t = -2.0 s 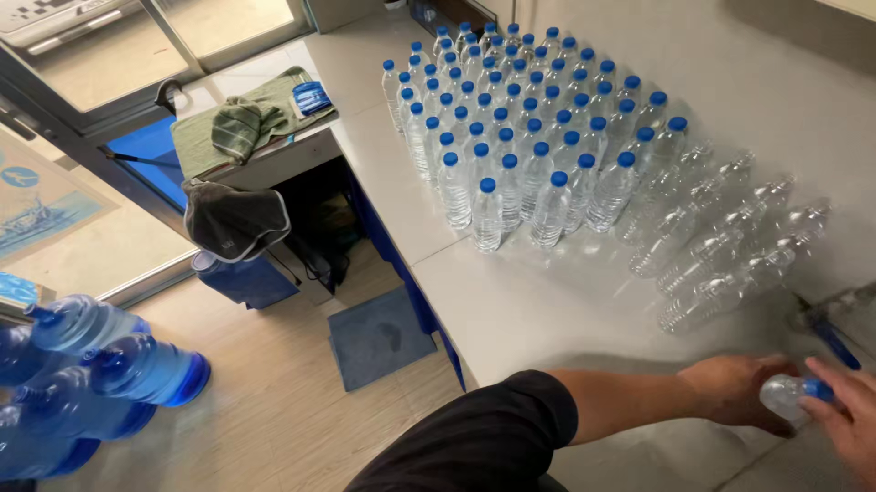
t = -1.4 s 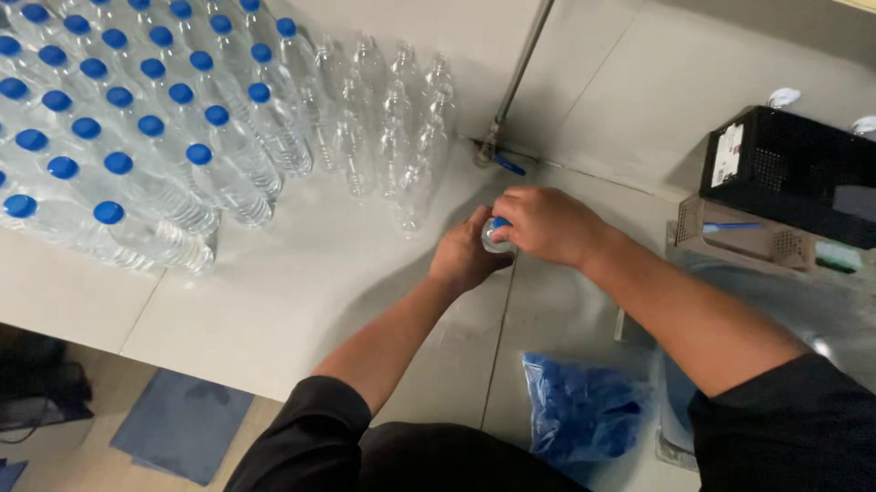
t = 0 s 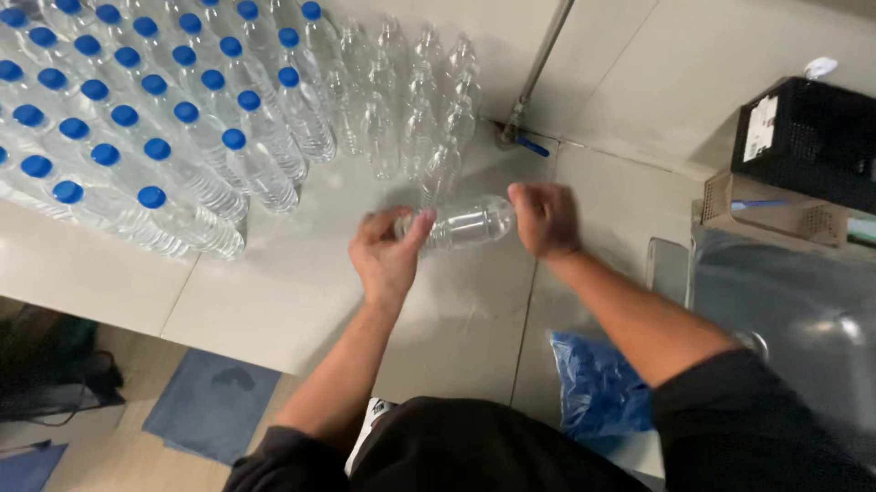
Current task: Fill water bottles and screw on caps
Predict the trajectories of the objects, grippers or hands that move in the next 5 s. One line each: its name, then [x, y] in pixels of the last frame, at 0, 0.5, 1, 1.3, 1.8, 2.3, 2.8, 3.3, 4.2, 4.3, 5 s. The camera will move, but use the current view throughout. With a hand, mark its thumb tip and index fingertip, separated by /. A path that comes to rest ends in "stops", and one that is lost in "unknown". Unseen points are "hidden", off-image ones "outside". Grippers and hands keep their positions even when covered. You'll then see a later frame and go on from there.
clear plastic bottle: [458, 225] [328, 285] [249, 212] [257, 206] stops
clear plastic bottle: [438, 175] [438, 175] [438, 175] [438, 175] [515, 196] [508, 212] [514, 212] [515, 213] stops
blue tap lever: [532, 146] [532, 146] [532, 146] [528, 143] [522, 136] stops
left hand: [429, 216]/[409, 212] [362, 288]/[319, 273] [283, 230]/[237, 228] [444, 231]/[386, 196] [534, 218]/[515, 164] [531, 231]/[517, 184] [531, 230]/[520, 185] [534, 232]/[522, 186] stops
right hand: [510, 185]/[530, 218] [299, 242]/[321, 242] [438, 263]/[449, 262] [536, 149]/[555, 132] [522, 138]/[524, 148] [524, 135]/[527, 144] [525, 136]/[526, 146] [524, 137]/[526, 146] [525, 131]/[527, 139] [524, 133]/[527, 142] [526, 135]/[529, 149]

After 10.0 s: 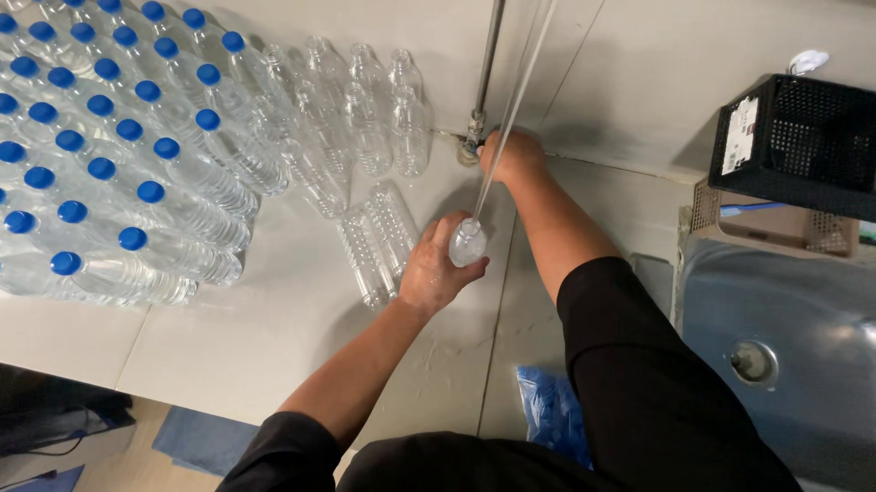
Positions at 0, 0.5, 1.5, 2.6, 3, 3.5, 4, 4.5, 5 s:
blue tap lever: [482, 142] [481, 142] [482, 143] [491, 161] [491, 161] [476, 150] [477, 148] [480, 147] [492, 161]
right hand: [478, 146]/[494, 157] [480, 147]/[495, 161] [483, 142]/[491, 158] [625, 288]/[625, 276] [511, 199]/[520, 179] [480, 151]/[476, 157] [485, 150]/[480, 156] [487, 147]/[483, 156] [628, 313]/[633, 319]

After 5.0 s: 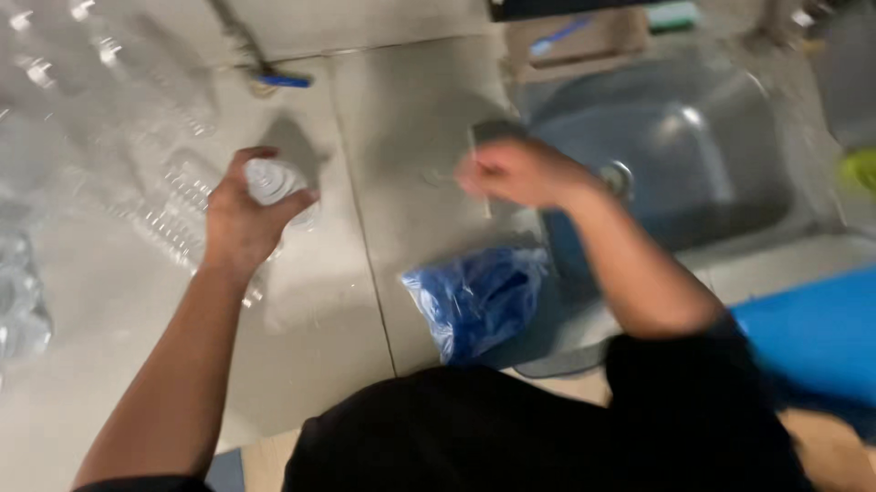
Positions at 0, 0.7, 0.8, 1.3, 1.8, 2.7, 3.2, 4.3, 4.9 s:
clear plastic bottle: [276, 184] [273, 198] [270, 205] [250, 218] [256, 204] [269, 190] [160, 336] [125, 324] outside
blue bottle cap: hidden [517, 291] [514, 295] [280, 297] [190, 197] [113, 258] [30, 325] hidden outside
left hand: [318, 201]/[278, 154] [305, 230]/[243, 167] [295, 242]/[227, 173] [361, 263]/[354, 254] [308, 224]/[227, 163] [328, 192]/[296, 157] [170, 251]/[249, 194] [200, 326]/[115, 322] [44, 364]/outside
right hand: [462, 185]/[472, 188] [520, 281]/[516, 264] [528, 286]/[527, 272] [353, 264]/[318, 237] [275, 184]/[239, 160] [247, 176]/[289, 151] [181, 252]/[253, 203] [162, 201]/[212, 210] [180, 293]/[199, 273]

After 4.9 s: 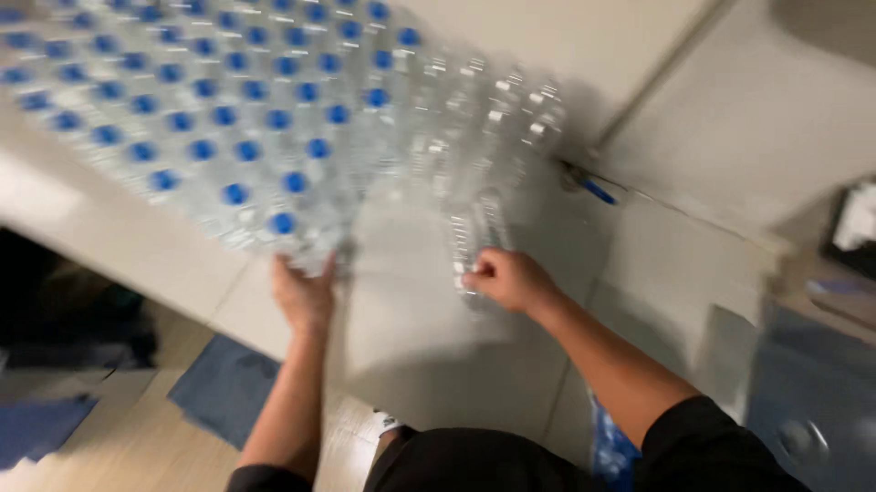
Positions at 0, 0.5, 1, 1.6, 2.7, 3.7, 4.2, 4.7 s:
clear plastic bottle: [493, 223] [496, 238] [583, 247] [568, 242] [568, 250] stops
blue tap lever: [598, 191] [598, 191] [598, 191] [581, 177] [590, 175] stops
left hand: [331, 258]/[290, 257] [449, 302]/[457, 280] [584, 275]/[596, 219] [584, 272]/[580, 220] [592, 273]/[580, 227] [593, 278]/[583, 231] stops
right hand: [466, 280]/[482, 275] [500, 304]/[527, 307] [600, 261]/[626, 267] [588, 181]/[588, 191] [597, 179]/[596, 192] [605, 178]/[599, 190] [597, 170]/[601, 184] [597, 174]/[603, 188]

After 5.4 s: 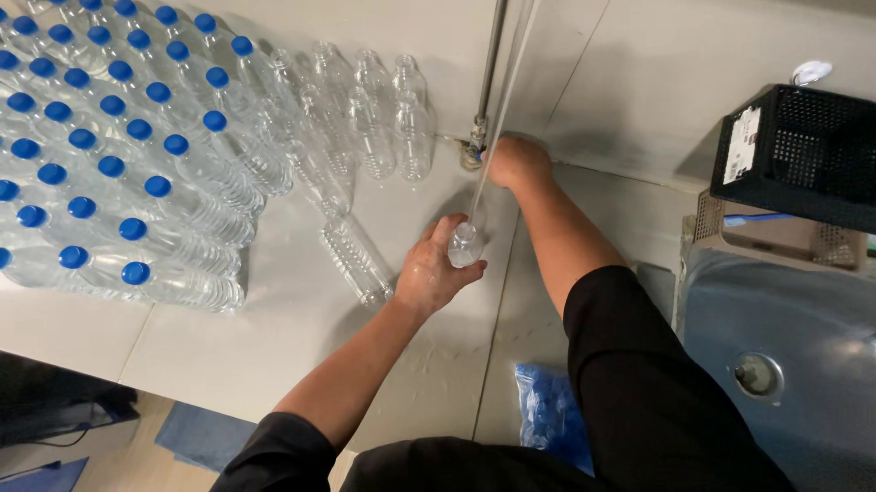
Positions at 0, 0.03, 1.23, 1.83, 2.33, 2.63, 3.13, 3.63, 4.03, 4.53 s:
blue tap lever: [483, 150] [483, 151] [498, 162] [484, 162] stops
left hand: [484, 267]/[465, 221] [484, 267]/[465, 222] [494, 264]/[465, 209] [493, 269]/[481, 239] [492, 266]/[479, 239] [492, 274]/[478, 241] [483, 280]/[476, 234] [476, 285]/[470, 230] stops
right hand: [483, 150]/[498, 163] [483, 149]/[497, 163] [513, 217]/[525, 185] [492, 164]/[489, 155] [489, 157]/[484, 161] stops

